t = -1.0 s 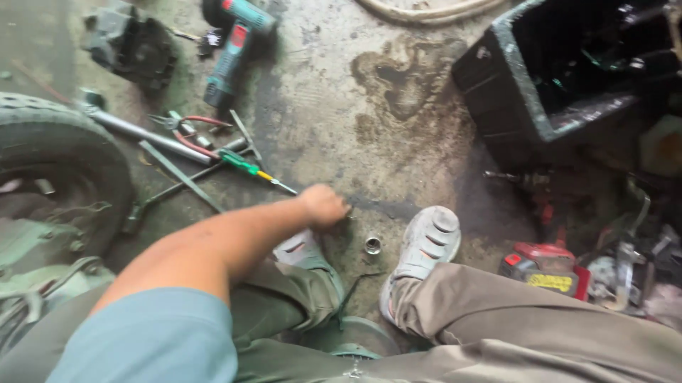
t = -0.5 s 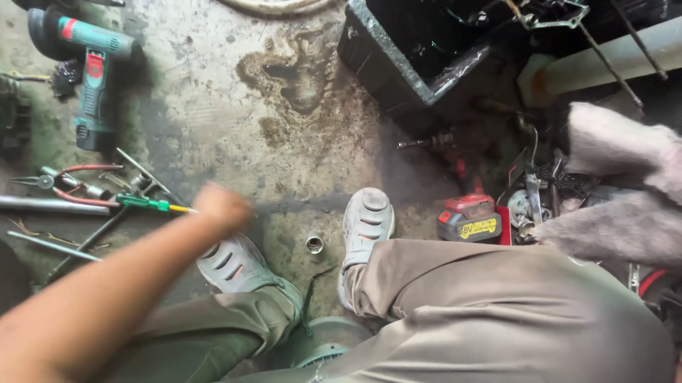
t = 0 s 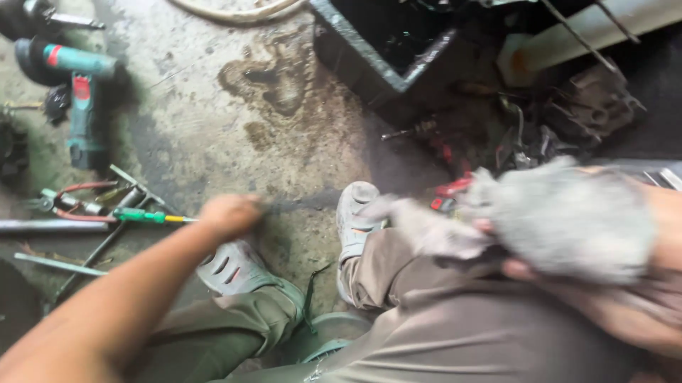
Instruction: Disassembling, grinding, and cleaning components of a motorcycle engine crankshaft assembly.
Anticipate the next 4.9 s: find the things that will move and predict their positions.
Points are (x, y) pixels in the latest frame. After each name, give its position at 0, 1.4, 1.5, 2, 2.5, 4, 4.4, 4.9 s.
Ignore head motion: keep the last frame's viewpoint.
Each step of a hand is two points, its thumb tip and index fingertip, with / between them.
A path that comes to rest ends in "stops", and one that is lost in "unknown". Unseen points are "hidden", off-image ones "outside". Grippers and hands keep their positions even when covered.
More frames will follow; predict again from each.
red cordless impact wrench: (445, 165) (426, 137) (403, 130) (126, 200) hidden (182, 256) stops
grey cloth rag: hidden (145, 273) (168, 289) (144, 282) (104, 250) (351, 224) (378, 201) (367, 133)
left hand: (257, 204)/(250, 212) (148, 299)/(147, 248) (156, 313)/(162, 270) (108, 310)/(125, 281) (98, 273)/(83, 252) (308, 163)/(307, 85) (299, 130)/(336, 113) (212, 120)/(236, 77)

